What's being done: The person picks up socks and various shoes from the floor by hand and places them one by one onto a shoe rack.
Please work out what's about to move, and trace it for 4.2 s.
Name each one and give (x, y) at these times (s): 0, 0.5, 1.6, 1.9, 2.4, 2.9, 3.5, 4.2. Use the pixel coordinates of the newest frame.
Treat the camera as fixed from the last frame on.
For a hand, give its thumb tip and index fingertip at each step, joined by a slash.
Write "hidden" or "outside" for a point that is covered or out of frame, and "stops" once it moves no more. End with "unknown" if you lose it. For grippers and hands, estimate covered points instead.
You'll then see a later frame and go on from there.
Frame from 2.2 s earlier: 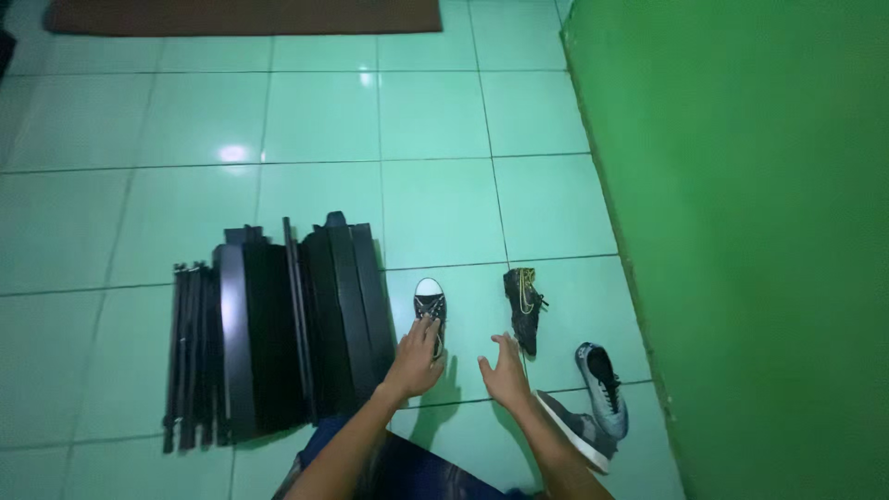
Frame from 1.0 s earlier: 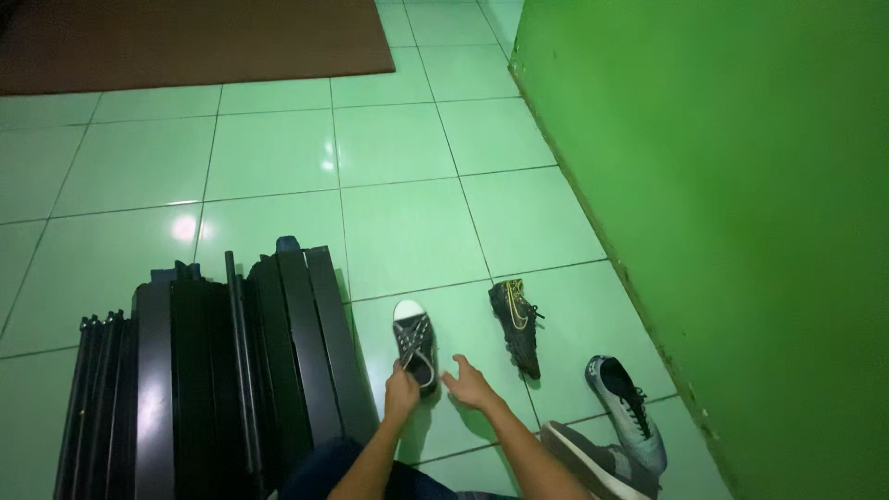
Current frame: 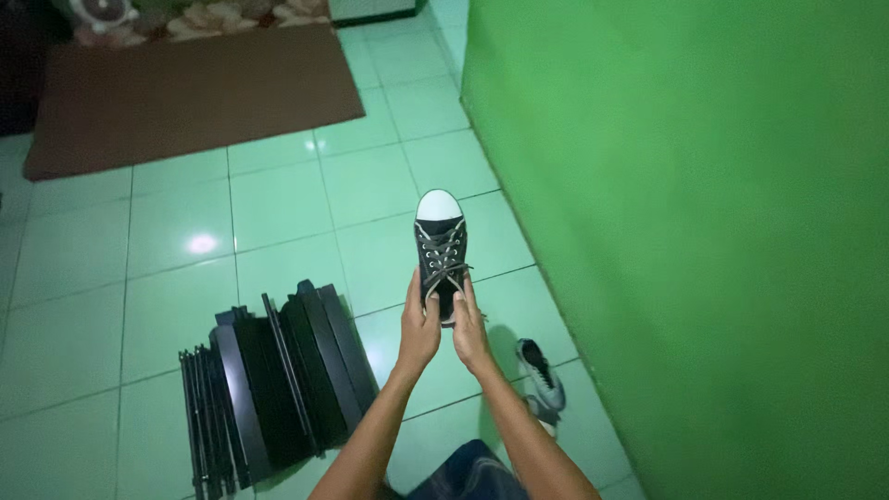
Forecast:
black canvas sneaker with white toe cap: (442, 256) (542, 289) outside outside outside outside outside outside
left hand: (431, 294)/(419, 268) (507, 347)/(503, 292) outside outside outside outside outside outside
right hand: (460, 294)/(465, 273) (547, 350)/(562, 319) outside outside outside outside outside outside

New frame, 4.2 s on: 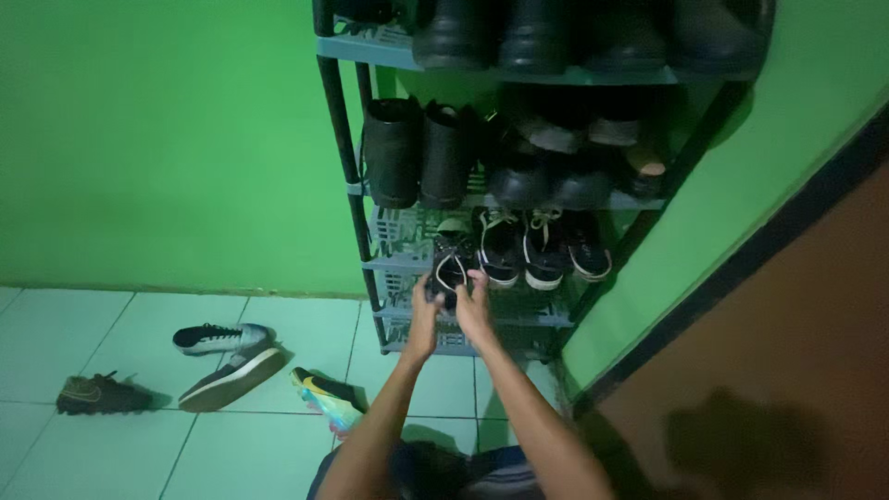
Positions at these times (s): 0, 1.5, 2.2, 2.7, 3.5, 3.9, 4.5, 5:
black canvas sneaker with white toe cap: (451, 262) (453, 244) (445, 238) (445, 238) hidden hidden hidden hidden
left hand: (446, 298)/(430, 275) (461, 278)/(434, 247) (404, 309)/(379, 273) (178, 298)/(116, 266) unknown
right hand: (461, 286)/(469, 273) (448, 280)/(466, 260) (407, 307)/(424, 288) (218, 278)/(250, 258) outside unknown

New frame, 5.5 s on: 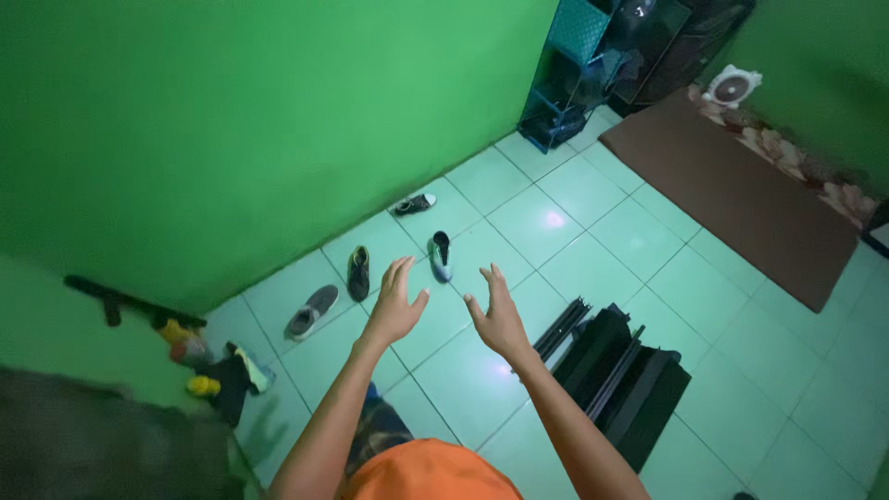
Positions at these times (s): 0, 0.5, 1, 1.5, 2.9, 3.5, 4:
black canvas sneaker with white toe cap: (414, 204) (414, 204) (414, 204) (414, 204) (415, 206) (451, 178) (523, 103)
left hand: (427, 291)/(412, 257) (394, 203)/(387, 173) (411, 154)/(406, 132) (419, 135)/(411, 122) (416, 217)/(413, 214) (449, 192)/(447, 183) (517, 118)/(516, 105)
right hand: (466, 297)/(485, 268) (429, 208)/(449, 190) (448, 160)/(465, 146) (455, 133)/(467, 124) (448, 203)/(457, 200) (460, 192)/(471, 192) (539, 117)/(527, 120)

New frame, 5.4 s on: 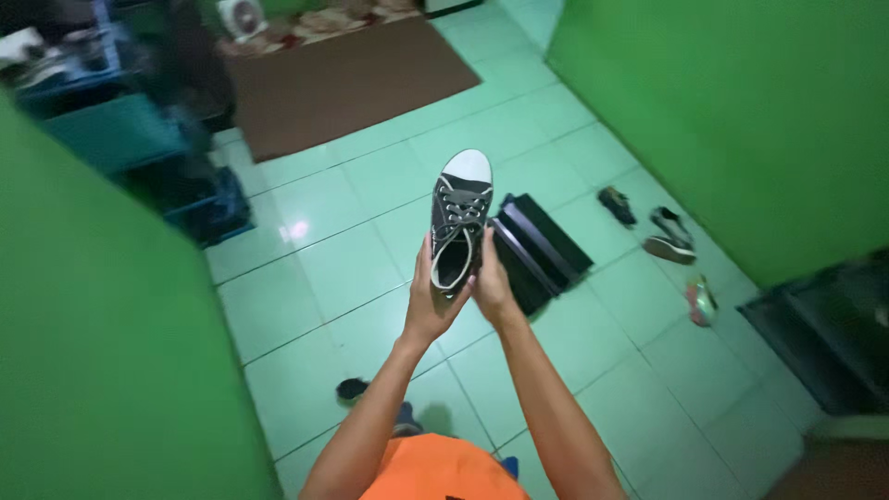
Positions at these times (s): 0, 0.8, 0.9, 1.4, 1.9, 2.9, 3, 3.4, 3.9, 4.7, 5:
black canvas sneaker with white toe cap: (460, 222) (815, 315) (846, 323) outside outside outside outside outside outside outside outside
left hand: (474, 281)/(426, 233) (740, 368)/(719, 303) (764, 377)/(747, 311) (853, 370)/(866, 313) outside outside outside outside outside (857, 325)/(863, 298) (861, 322)/(864, 292)
right hand: (491, 233)/(461, 225) (728, 361)/(762, 318) (748, 358)/(788, 329) (843, 338)/outside outside outside outside outside outside (855, 316)/(876, 314) (850, 319)/(868, 318)

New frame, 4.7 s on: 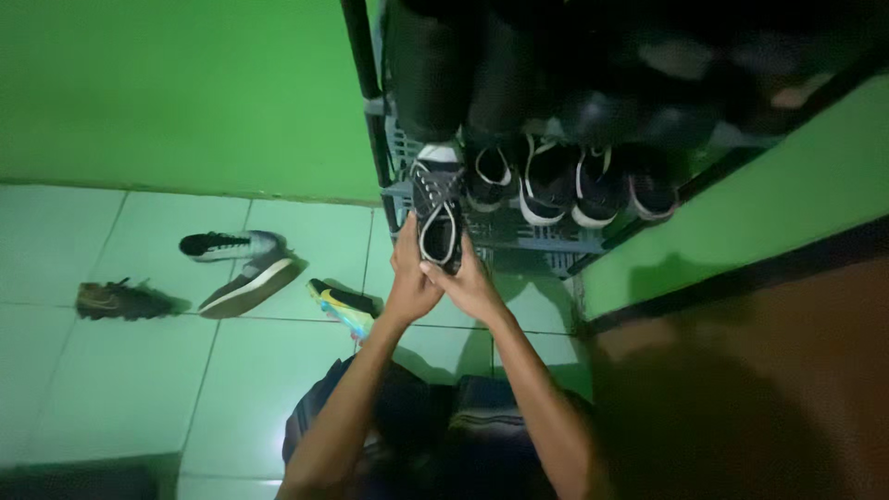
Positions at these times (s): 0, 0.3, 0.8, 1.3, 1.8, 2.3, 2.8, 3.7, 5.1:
black canvas sneaker with white toe cap: (439, 206) (441, 189) (440, 162) (443, 163) (446, 165) (446, 169) (438, 173) stops
left hand: (447, 264)/(412, 218) (454, 242)/(413, 193) (451, 205)/(412, 155) (461, 198)/(420, 149) (465, 200)/(424, 160) (464, 202)/(421, 160) (441, 256)/(400, 203) outside unknown
right hand: (426, 264)/(451, 220) (441, 246)/(464, 209) (464, 205)/(505, 174) (480, 197)/(508, 177) (479, 198)/(507, 180) (481, 202)/(511, 181) (445, 262)/(474, 226) outside/(1, 190) unknown

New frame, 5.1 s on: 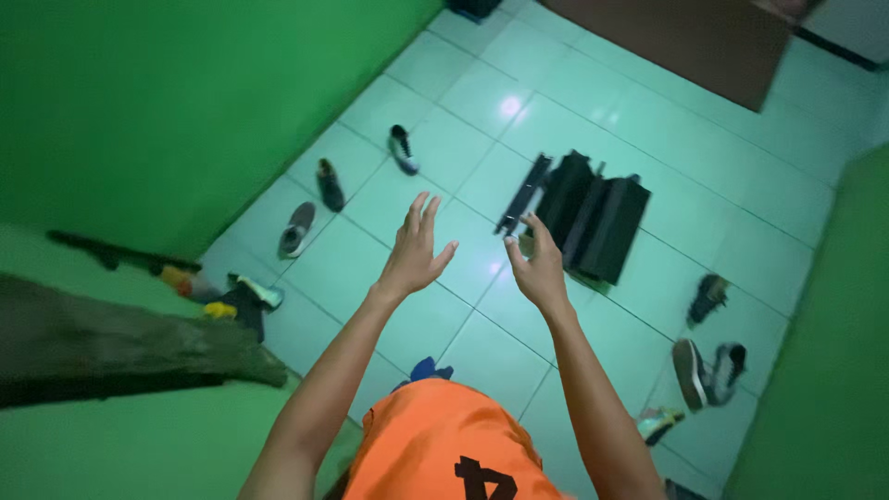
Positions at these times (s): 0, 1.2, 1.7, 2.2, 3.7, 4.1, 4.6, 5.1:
left hand: (454, 244)/(433, 196) (568, 221)/(566, 171) (652, 234)/(685, 188) (704, 304)/(759, 269) (834, 411)/(883, 385) (805, 369)/(844, 351) (715, 373)/(738, 360) (690, 374)/(703, 364)
right hand: (507, 239)/(523, 216) (624, 226)/(645, 206) (690, 262)/(725, 257) (720, 330)/(759, 340) (855, 480)/outside (810, 452)/(839, 465) (724, 428)/(740, 437) (704, 430)/(720, 438)

